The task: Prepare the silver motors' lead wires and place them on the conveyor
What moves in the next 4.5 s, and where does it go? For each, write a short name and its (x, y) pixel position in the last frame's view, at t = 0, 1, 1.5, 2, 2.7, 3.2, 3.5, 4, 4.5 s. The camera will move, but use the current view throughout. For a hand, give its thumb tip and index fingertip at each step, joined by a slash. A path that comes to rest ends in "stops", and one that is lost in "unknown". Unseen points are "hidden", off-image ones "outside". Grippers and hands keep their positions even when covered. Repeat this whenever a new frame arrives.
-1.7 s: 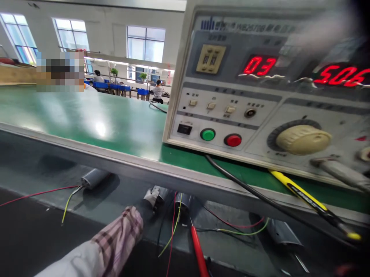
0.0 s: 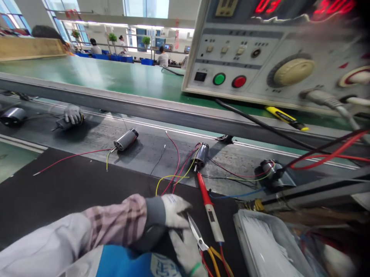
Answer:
silver motor with lead wires: hidden (144, 225) (145, 230) (146, 232) (153, 227) (154, 226) (156, 225) (154, 224) (154, 227)
white cable tie: hidden hidden hidden (170, 260) (164, 209) (164, 208) (171, 205) (168, 207) (169, 208)
left hand: (184, 230)/(186, 220) (159, 204)/(153, 204) (160, 205)/(156, 206) (161, 208)/(160, 206) (157, 208)/(159, 202) (159, 207)/(162, 203) (166, 204)/(171, 202) (164, 199)/(165, 197) (168, 210)/(173, 202)
right hand: (171, 229)/(173, 212) (251, 242)/(244, 238) outside (204, 267)/(197, 262) (169, 213)/(166, 216) (167, 210)/(164, 212) (173, 202)/(167, 203) (171, 210)/(169, 206) (171, 208)/(165, 211)

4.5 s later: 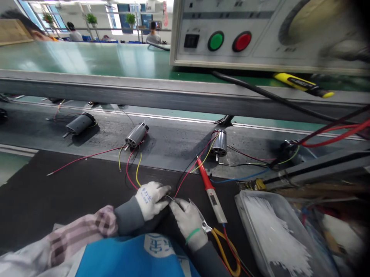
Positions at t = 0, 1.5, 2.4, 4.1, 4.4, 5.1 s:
silver motor with lead wires: (156, 219) hidden (144, 240) (173, 131) stops
scissors with red and yellow handles: (206, 228) (205, 228) (187, 228) (198, 224) stops
blue test lead: (237, 180) (237, 180) (237, 180) (214, 189) (195, 242) (194, 237)
white cable tie: (170, 198) hidden (164, 181) hidden hidden hidden
right hand: (172, 198)/(167, 201) (203, 226)/(204, 213) (193, 247)/(187, 215) (183, 198)/(181, 200) (175, 223)/(168, 220) (189, 222)/(192, 195)

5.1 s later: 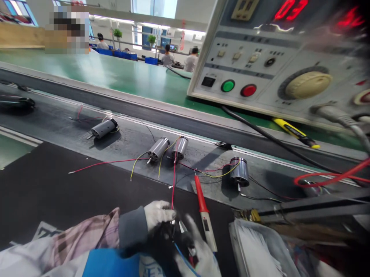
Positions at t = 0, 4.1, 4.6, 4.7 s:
silver motor with lead wires: (159, 148) (143, 243) (147, 245) (148, 246)
blue test lead: (185, 259) (231, 210) stops
left hand: (179, 213)/(179, 215) (151, 216)/(149, 218) (154, 221)/(154, 217) (154, 222)/(153, 219)
right hand: (180, 244)/(187, 215) (169, 238)/(173, 217) (163, 226)/(163, 209) (199, 244)/(194, 234)

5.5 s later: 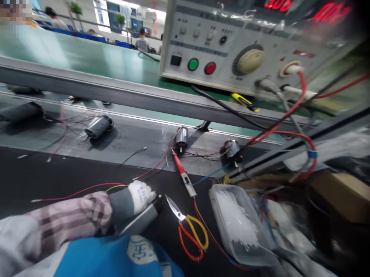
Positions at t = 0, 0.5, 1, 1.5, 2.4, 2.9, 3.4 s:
silver motor with lead wires: (142, 219) (145, 215) (148, 211) (151, 213) (145, 211) (145, 211) (150, 226)
white cable tie: hidden (158, 196) (159, 199) (165, 198) (158, 196) (160, 188) hidden
left hand: (150, 199)/(150, 197) (154, 201)/(151, 196) (155, 192)/(160, 193) (161, 197)/(161, 196) (153, 199)/(154, 191) (149, 200)/(151, 199) (156, 224)/(156, 223)

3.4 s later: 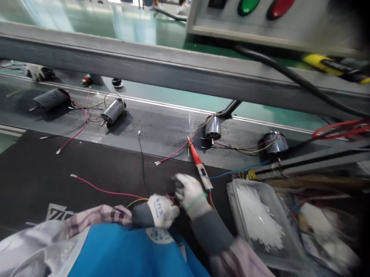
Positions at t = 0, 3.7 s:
silver motor with lead wires: (168, 223) (175, 130)
blue test lead: (231, 173) (193, 236)
left hand: (172, 217)/(172, 215) (176, 195)/(171, 195)

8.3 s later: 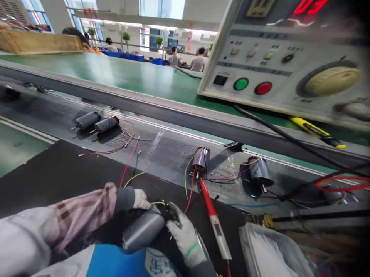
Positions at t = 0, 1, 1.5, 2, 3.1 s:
white cable tie: hidden hidden outside (171, 247) (169, 210)
left hand: (155, 199)/(148, 206) (157, 210)/(153, 208) (156, 206)/(158, 207) (159, 208)/(159, 207) (165, 203)/(167, 202)
right hand: (169, 222)/(169, 203) outside outside (197, 268)/(193, 255) (172, 212)/(170, 209)

